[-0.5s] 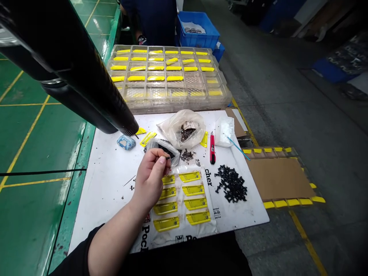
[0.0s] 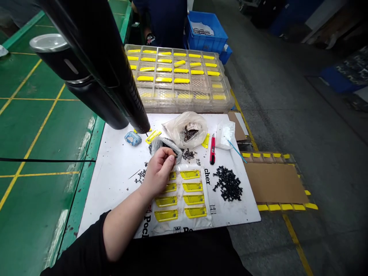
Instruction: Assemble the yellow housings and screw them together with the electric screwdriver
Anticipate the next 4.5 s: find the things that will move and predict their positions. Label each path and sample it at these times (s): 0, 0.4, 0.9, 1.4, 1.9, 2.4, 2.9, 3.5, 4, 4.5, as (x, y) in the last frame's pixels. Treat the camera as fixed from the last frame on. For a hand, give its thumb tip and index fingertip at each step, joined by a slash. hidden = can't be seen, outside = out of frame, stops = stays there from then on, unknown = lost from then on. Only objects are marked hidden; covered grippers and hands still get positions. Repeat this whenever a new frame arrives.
small black plastic pin: hidden (190, 166) (197, 177) (194, 173) (204, 172) (201, 173) stops
left hand: (174, 156)/(174, 158) (186, 170)/(187, 168) (191, 181)/(192, 182) (194, 178)/(191, 171) (194, 191)/(190, 188) (193, 181)/(188, 180) (190, 177)/(187, 176) (190, 177)/(187, 175) (190, 175)/(187, 172) (193, 183)/(188, 182)

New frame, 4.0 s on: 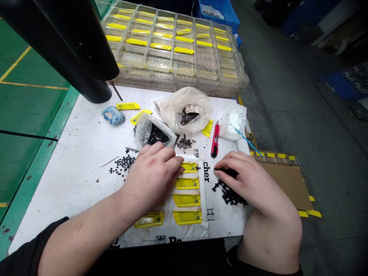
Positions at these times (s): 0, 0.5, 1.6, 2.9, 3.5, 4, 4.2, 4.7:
small black plastic pin: hidden (211, 166) (199, 185) stops
small black plastic pin: hidden hidden hidden (215, 187) (214, 183) (206, 183) (203, 196) (200, 203)
left hand: (183, 167)/(180, 164) (186, 178)/(179, 177) (183, 184)/(177, 188) (183, 184)/(176, 188) (182, 183)/(176, 186) (189, 196)/(180, 197) (186, 199)/(181, 202) (184, 199)/(181, 201)
right hand: (216, 171)/(214, 171) (217, 168)/(213, 167) (204, 185)/(205, 189) (221, 186)/(218, 186) (216, 183)/(214, 184) (213, 186)/(207, 185) (212, 198)/(205, 196) (207, 205)/(202, 202)

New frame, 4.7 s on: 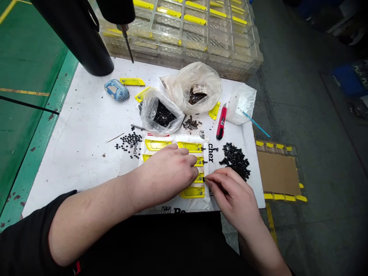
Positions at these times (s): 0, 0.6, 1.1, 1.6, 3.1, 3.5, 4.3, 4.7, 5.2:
small black plastic pin: (216, 150) (216, 150) (216, 150) (216, 149) (205, 192) stops
left hand: (189, 176)/(185, 177) (189, 176)/(187, 177) (190, 177)/(187, 178) (189, 176)/(185, 179) (191, 191)/(187, 193) (190, 190)/(187, 193) (189, 191)/(187, 193) (190, 189)/(187, 193) (189, 187)/(187, 193)
right hand: (210, 181)/(206, 179) (211, 180)/(206, 178) (210, 182)/(205, 180) (217, 151)/(216, 147) (211, 196)/(207, 194) (213, 195)/(210, 194) (216, 197)/(209, 195) (215, 199)/(205, 196) (214, 200)/(205, 194)

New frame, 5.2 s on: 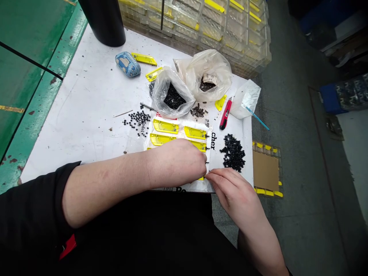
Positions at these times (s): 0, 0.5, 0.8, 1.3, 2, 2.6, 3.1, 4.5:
small black plastic pin: hidden hidden hidden hidden (198, 124) (193, 124) (188, 127) (178, 130)
left hand: (192, 168)/(189, 174) (192, 174)/(190, 173) (188, 149)/(184, 144) (163, 127)/(159, 124) (160, 122)/(164, 121) (162, 122)/(163, 122) (164, 126)/(166, 124) (164, 129)/(167, 126)
right hand: (213, 182)/(205, 176) (217, 179)/(213, 175) (225, 158)/(224, 151) (226, 148)/(226, 148) (200, 127)/(199, 120) (198, 128)/(194, 124) (194, 129)/(192, 121) (181, 129)/(180, 129)

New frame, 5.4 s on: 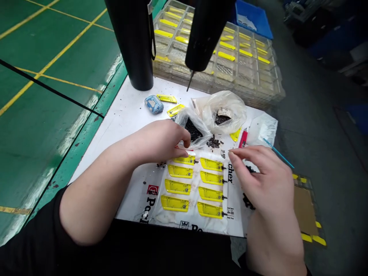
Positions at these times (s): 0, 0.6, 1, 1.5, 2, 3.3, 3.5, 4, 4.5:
small black plastic pin: hidden hidden hidden (235, 191) (234, 206) (199, 172) (195, 173) stops
left hand: (185, 154)/(184, 149) (184, 146)/(181, 145) (187, 150)/(181, 148) (188, 154)/(182, 152) (186, 153)/(182, 152) (174, 171)/(181, 166) (180, 173)/(183, 171) (183, 174)/(181, 170) (184, 175)/(182, 170)
right hand: (231, 157)/(229, 155) (244, 189)/(241, 185) (243, 187)/(242, 188) (237, 198)/(233, 186) (240, 214)/(235, 204) (209, 174)/(204, 173) (202, 173)/(199, 172) (197, 174)/(196, 173) (197, 175)/(196, 174)

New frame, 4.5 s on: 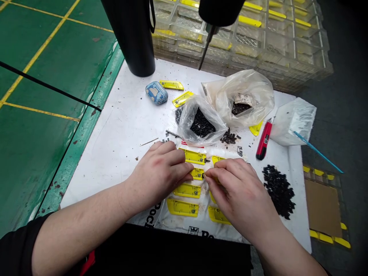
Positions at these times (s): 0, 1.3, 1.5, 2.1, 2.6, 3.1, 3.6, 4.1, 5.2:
small black plastic pin: hidden hidden hidden hidden (244, 189) (201, 197) (199, 196) (199, 197) (205, 197)
left hand: (193, 177)/(191, 170) (187, 183)/(196, 179) (181, 188)/(192, 185) (183, 192)/(187, 187) (186, 190)/(186, 186) (189, 197)/(187, 187) (190, 197)/(188, 187) (191, 198)/(188, 187) (187, 193)/(190, 187)
right hand: (208, 177)/(208, 176) (274, 197)/(270, 188) (271, 190)/(264, 183) (264, 187)/(262, 185) (252, 198)/(244, 188) (209, 200)/(206, 195) (208, 198)/(205, 195) (206, 199)/(204, 195) (272, 213)/(269, 205)

